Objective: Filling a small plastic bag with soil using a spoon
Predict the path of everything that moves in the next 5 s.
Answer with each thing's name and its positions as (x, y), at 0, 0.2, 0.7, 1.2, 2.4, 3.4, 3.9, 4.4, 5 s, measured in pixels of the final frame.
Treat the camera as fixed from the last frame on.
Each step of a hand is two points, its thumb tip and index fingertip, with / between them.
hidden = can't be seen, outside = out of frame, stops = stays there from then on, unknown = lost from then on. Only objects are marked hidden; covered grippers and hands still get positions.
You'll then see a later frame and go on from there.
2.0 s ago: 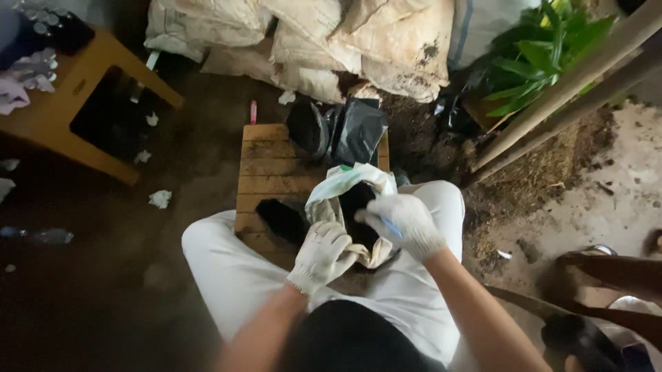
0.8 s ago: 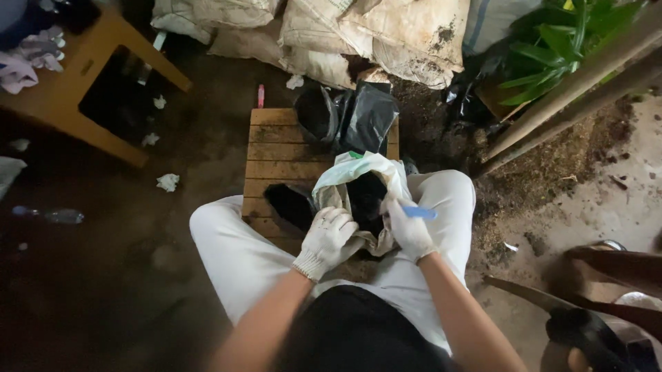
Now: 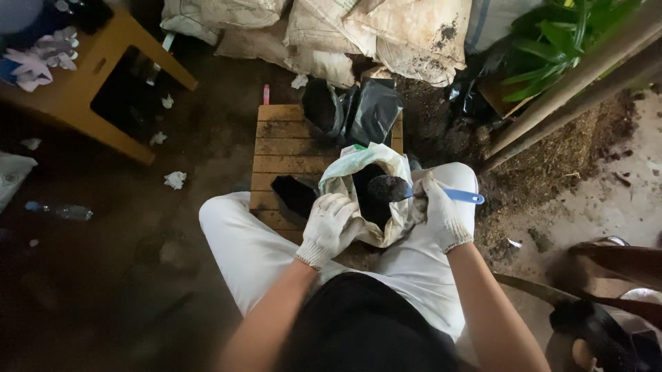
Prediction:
blue plastic spoon: (422, 192) (419, 190) (383, 188) (338, 194) (320, 213) (334, 213) (335, 215) (326, 204) (335, 209)
small black plastic bag: (296, 197) (296, 197) (296, 197) (294, 207) (296, 205) (303, 201) (302, 203) (302, 209) (305, 208)
left hand: (360, 220)/(357, 208) (353, 218)/(350, 205) (325, 211)/(319, 202) (271, 203)/(267, 198) (260, 199)/(260, 193) (267, 197)/(265, 191) (266, 196)/(266, 189) (267, 196)/(265, 190) (278, 198)/(270, 187)
right hand: (420, 169)/(413, 189) (424, 166)/(414, 187) (387, 163)/(379, 188) (335, 175)/(330, 196) (307, 205)/(303, 213) (329, 206)/(325, 213) (320, 207)/(315, 217) (312, 196)/(308, 206) (323, 200)/(319, 208)

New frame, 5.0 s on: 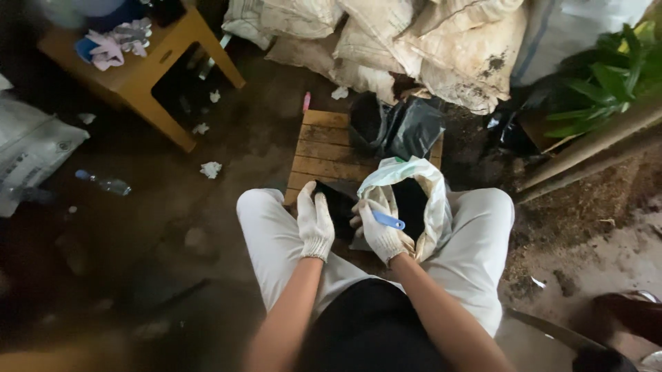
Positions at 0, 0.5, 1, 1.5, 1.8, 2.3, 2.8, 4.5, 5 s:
blue plastic spoon: (369, 213) (401, 222) (443, 229) (445, 232) (428, 246) (447, 238) (448, 236) (373, 216) (355, 231)
left hand: (317, 194)/(311, 183) (343, 203)/(338, 187) (384, 223)/(379, 200) (405, 246)/(408, 222) (400, 242)/(402, 230) (403, 244)/(407, 224) (401, 236)/(404, 216) (296, 200)/(290, 192) (296, 211)/(293, 193)
right hand: (360, 202)/(354, 209) (400, 208)/(397, 212) (431, 213)/(432, 215) (445, 225)/(434, 226) (421, 238)/(419, 232) (443, 222)/(431, 230) (451, 220)/(444, 224) (362, 212)/(358, 216) (346, 228)/(340, 223)

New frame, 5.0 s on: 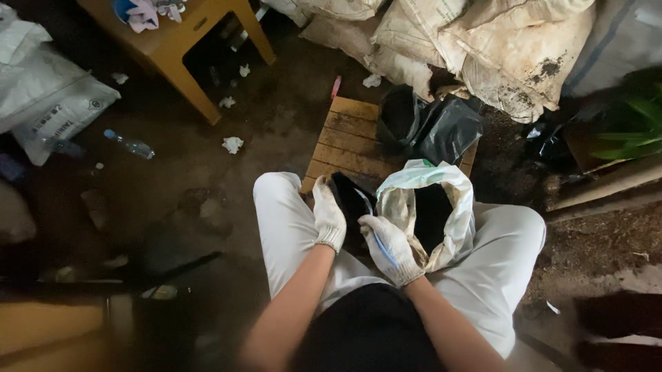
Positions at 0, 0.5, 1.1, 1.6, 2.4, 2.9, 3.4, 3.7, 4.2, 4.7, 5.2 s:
blue plastic spoon: (372, 234) (381, 229) (374, 228) (375, 230) (393, 230) (395, 230) (395, 234) (393, 233) (402, 225) (404, 224) (409, 222)
left hand: (313, 202)/(312, 183) (300, 215)/(316, 178) (313, 197)/(310, 191) (336, 185)/(325, 179) (358, 202)/(337, 180) (365, 199)/(337, 179) (366, 205)/(339, 180) (351, 196)/(340, 183) (362, 196)/(337, 182) (359, 201)/(337, 183) (356, 201)/(339, 183)
right hand: (364, 229)/(358, 223) (374, 226)/(366, 220) (365, 225)/(359, 221) (366, 225)/(362, 218) (393, 218)/(381, 227) (397, 219)/(384, 229) (392, 221)/(381, 233) (391, 223)/(383, 237) (400, 213)/(391, 224) (415, 207)/(407, 220) (422, 209)/(414, 221)

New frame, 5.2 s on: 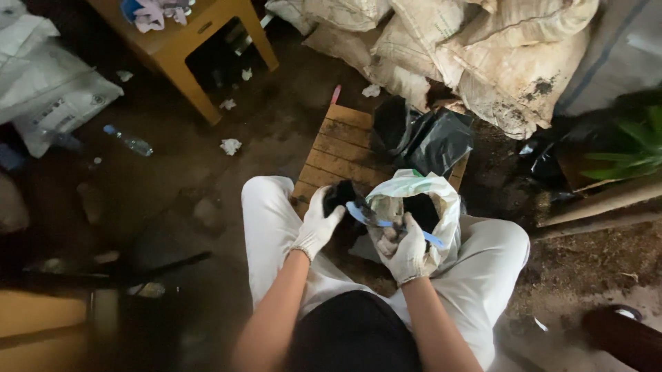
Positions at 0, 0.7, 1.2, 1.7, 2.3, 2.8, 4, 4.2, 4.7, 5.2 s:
blue plastic spoon: (394, 226) (358, 240) (364, 238) (390, 220) (385, 224) (387, 223) (365, 235) (361, 229) (383, 217) (367, 231)
left hand: (344, 203)/(329, 185) (320, 190)/(322, 185) (329, 191)/(322, 184) (332, 191)/(324, 184) (338, 195)/(326, 183) (334, 194)/(327, 182) (329, 192)/(323, 188) (322, 191)/(320, 191) (322, 184)/(322, 180) (323, 183)/(325, 176)
right hand: (408, 214)/(399, 225) (351, 246)/(345, 237) (354, 245)/(351, 240) (397, 214)/(387, 209) (393, 207)/(394, 216) (393, 220)/(386, 211) (356, 239)/(354, 220) (359, 247)/(358, 230) (399, 212)/(390, 219) (360, 230)/(353, 224)

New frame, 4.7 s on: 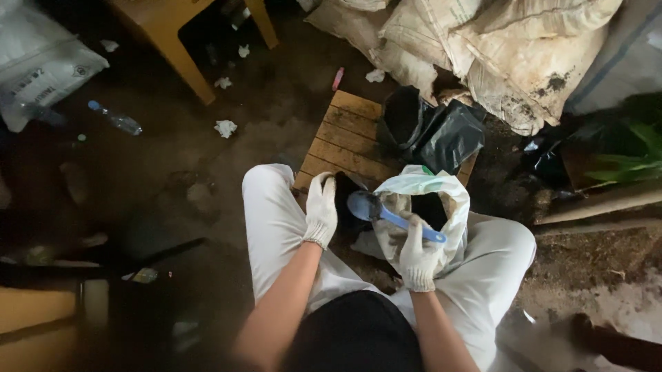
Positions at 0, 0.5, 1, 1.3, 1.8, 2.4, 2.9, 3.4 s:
blue plastic spoon: (394, 219) (376, 232) (377, 226) (375, 230) (383, 224) stops
right hand: (412, 215)/(401, 221) (369, 231)/(362, 223) (376, 226)/(370, 218) (371, 227)/(365, 219) (381, 223)/(375, 216) (382, 220)/(373, 216) (382, 223)/(372, 221) (386, 224)/(376, 218)

